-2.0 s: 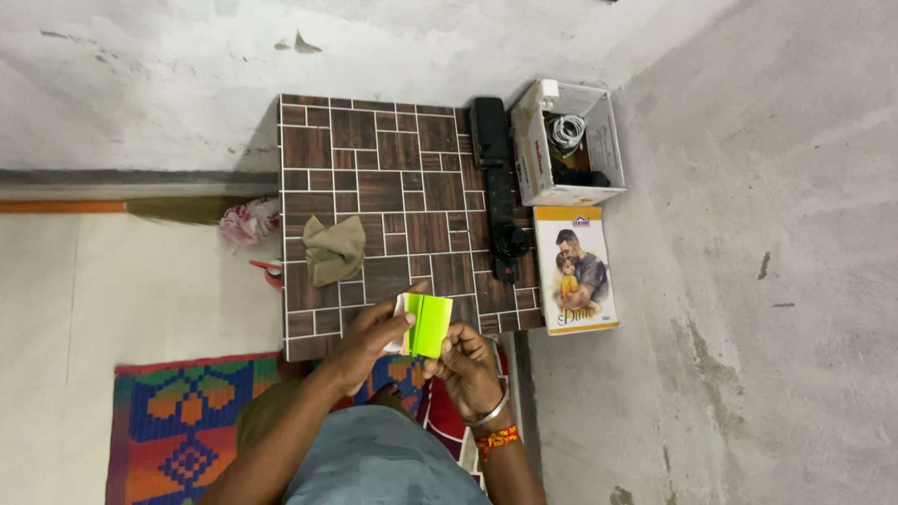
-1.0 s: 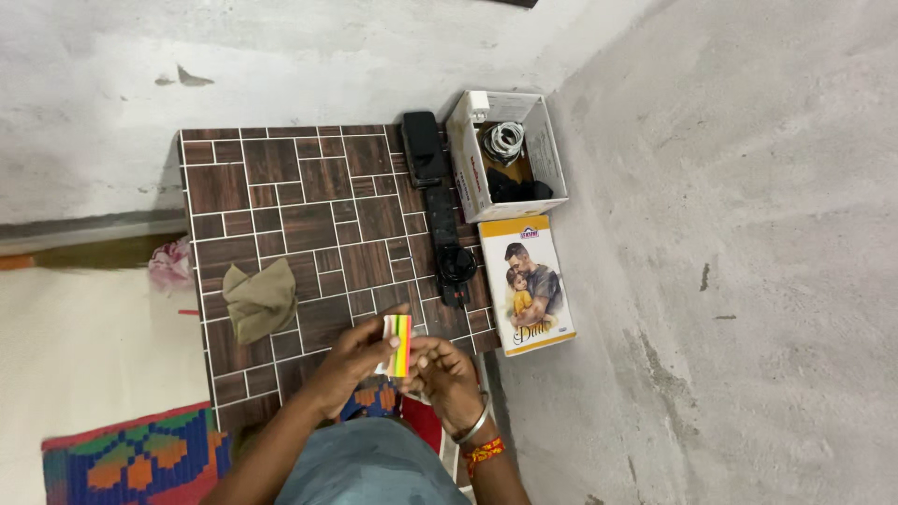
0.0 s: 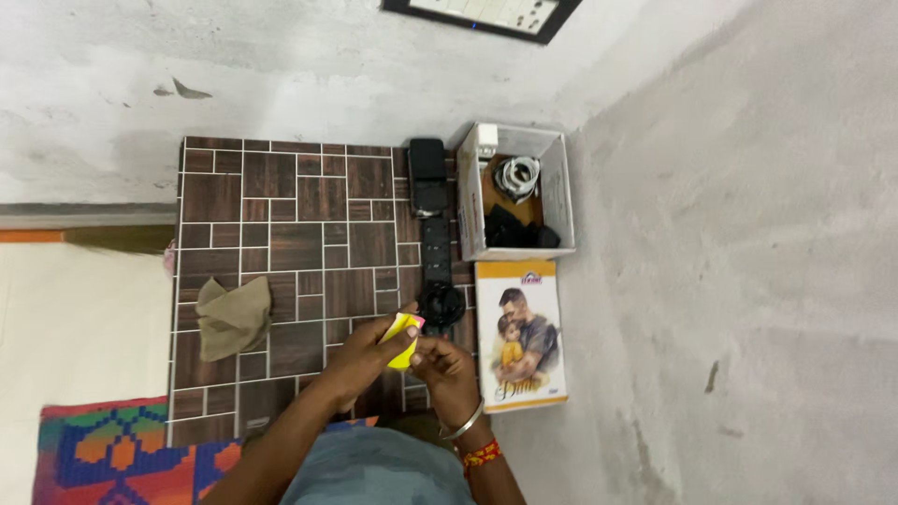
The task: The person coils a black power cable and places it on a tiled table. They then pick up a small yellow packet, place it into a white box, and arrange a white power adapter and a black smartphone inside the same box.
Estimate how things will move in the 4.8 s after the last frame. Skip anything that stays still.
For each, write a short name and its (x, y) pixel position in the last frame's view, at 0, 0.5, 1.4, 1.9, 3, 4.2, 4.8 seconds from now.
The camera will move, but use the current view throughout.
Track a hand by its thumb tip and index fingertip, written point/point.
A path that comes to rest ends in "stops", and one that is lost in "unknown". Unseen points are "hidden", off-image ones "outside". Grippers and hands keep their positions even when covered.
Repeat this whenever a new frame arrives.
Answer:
multicolored sticky note pad: (401, 341) (464, 320) (445, 323) (457, 318) (514, 212) (525, 204) (539, 282)
left hand: (413, 331)/(421, 321) (462, 293)/(475, 286) (452, 319)/(451, 289) (447, 324)/(454, 298) (517, 220)/(507, 203) (514, 226)/(515, 202) (527, 284)/(538, 268)
right hand: (413, 355)/(406, 345) (483, 333)/(478, 310) (456, 341)/(461, 316) (467, 335)/(483, 304) (532, 219)/(540, 201) (544, 206)/(544, 193) (553, 293)/(554, 283)

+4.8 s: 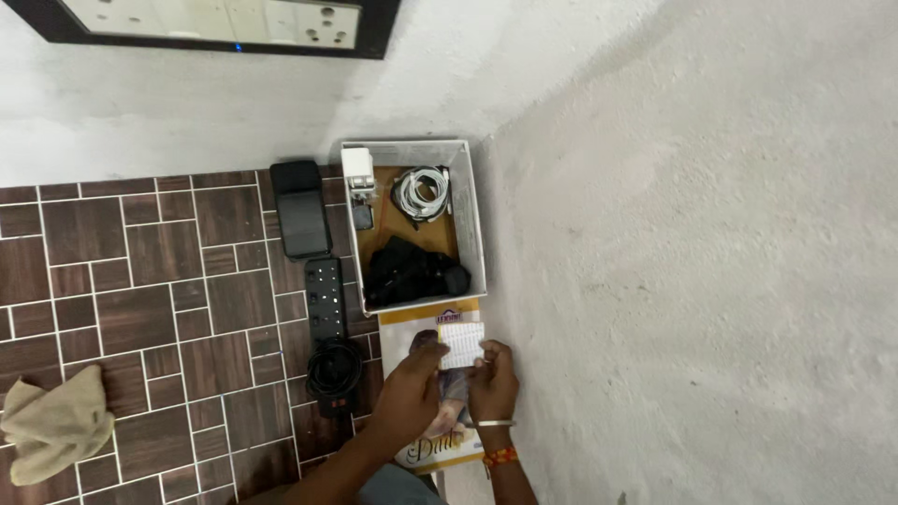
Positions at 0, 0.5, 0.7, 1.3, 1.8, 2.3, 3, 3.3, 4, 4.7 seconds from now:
multicolored sticky note pad: (462, 345) (451, 322) (452, 316) (456, 322) (460, 318) (461, 323) (452, 320) stops
black power strip with coiled cable: (330, 337) (330, 337) (330, 337) (330, 337) (330, 337) (330, 337) (333, 345) (333, 342) (349, 340) (336, 341)
left hand: (430, 375)/(445, 349) (439, 372)/(436, 332) (446, 359)/(435, 325) (443, 358)/(435, 326) (452, 369)/(451, 334) (427, 366)/(434, 341) (318, 383)/(294, 348) (329, 370)/(310, 337) (344, 379)/(328, 341) (327, 404)/(315, 361)
right hand: (480, 358)/(481, 345) (466, 342)/(471, 322) (469, 342)/(471, 318) (450, 356)/(470, 322) (443, 360)/(464, 319) (446, 373)/(461, 329) (355, 414)/(355, 381) (353, 413)/(349, 399) (374, 415)/(380, 397) (356, 420)/(365, 392)

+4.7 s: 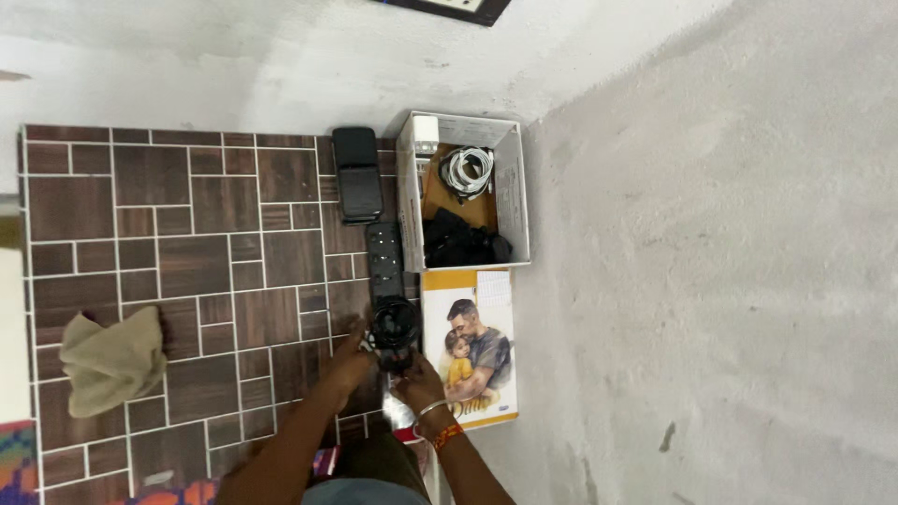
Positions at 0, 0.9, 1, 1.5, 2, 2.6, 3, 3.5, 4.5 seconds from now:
black smartphone with case: (356, 175) (356, 175) (356, 175) (356, 175) (356, 178) (357, 182) (362, 181) (372, 178) (380, 180)
left hand: (379, 355)/(365, 317) (350, 408)/(351, 366) (351, 404)/(352, 361) (348, 322)/(345, 287) (349, 229)/(349, 219) (355, 215)/(349, 193) (352, 220)/(347, 198) (367, 210)/(355, 182) (380, 202)/(362, 185)
right hand: (396, 376)/(403, 353) (384, 408)/(409, 377) (385, 406)/(408, 374) (367, 332)/(384, 299) (365, 219)/(392, 184) (359, 214)/(369, 204) (365, 215)/(379, 199) (365, 214)/(386, 192) (370, 238)/(373, 226)

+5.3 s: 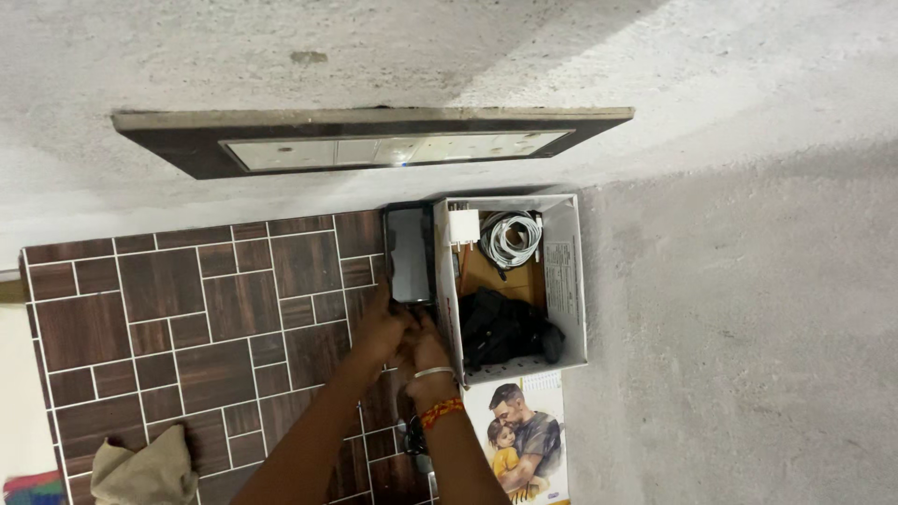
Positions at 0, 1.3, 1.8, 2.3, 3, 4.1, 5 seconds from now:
left hand: (409, 318)/(385, 275) (404, 312)/(382, 259) (394, 300)/(381, 243) (393, 300)/(387, 240) (411, 380)/(396, 329) outside outside
right hand: (415, 320)/(414, 305) (400, 326)/(410, 305) (402, 320)/(429, 303) (396, 325)/(423, 294) (409, 404)/(428, 342) outside outside

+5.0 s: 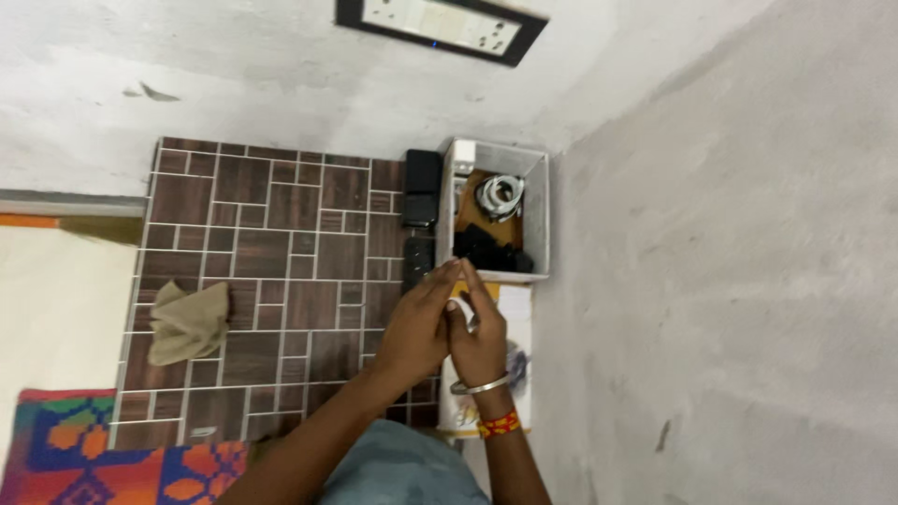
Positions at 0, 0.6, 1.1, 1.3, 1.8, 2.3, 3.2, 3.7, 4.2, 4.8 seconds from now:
white power adapter: (464, 151) (464, 151) (464, 151) (464, 151) (466, 142) (477, 178) (458, 183) (459, 182) (464, 171) (464, 171)
left hand: (444, 311)/(457, 259) (475, 236)/(476, 201) (468, 200)/(472, 158) (468, 200)/(467, 157) (466, 204)/(461, 164) (458, 211)/(455, 168) (460, 221)/(467, 169) (469, 223)/(472, 173) (467, 228)/(467, 171) (458, 224)/(458, 170)
right hand: (452, 303)/(466, 257) (479, 236)/(483, 198) (474, 164)/(473, 128) (473, 167)/(471, 127) (471, 161)/(473, 121) (477, 199)/(496, 156) (465, 187)/(480, 161) (468, 196)/(469, 182) (487, 174)/(489, 156) (473, 170)/(474, 142)

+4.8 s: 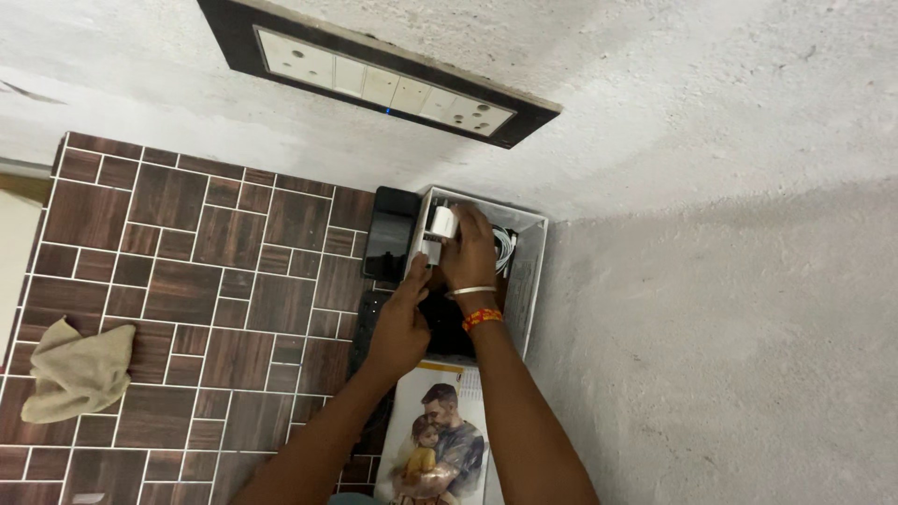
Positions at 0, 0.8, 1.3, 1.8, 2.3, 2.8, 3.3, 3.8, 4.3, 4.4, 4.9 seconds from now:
white power adapter: (443, 222) (436, 257) stops
black power adapter: hidden (439, 216) (439, 216) (440, 219) (448, 225) (439, 253) (432, 254) (432, 255) (431, 252) (430, 251) (439, 226)
left hand: (413, 317)/(422, 251) (424, 316)/(427, 256) (442, 291)/(427, 255) (441, 291)/(425, 255) (440, 290)/(425, 254) (438, 288)/(424, 252) (437, 293)/(426, 257) (435, 296)/(426, 258) stops
right hand: (448, 239)/(454, 206) (443, 271)/(442, 245) (452, 267)/(457, 245) (444, 244)/(453, 201) (453, 243)/(458, 212) (448, 270)/(451, 240) (442, 264)/(443, 237) (439, 269)/(442, 240) (438, 268)/(442, 237) (439, 266)/(440, 236) (439, 243)/(448, 209)

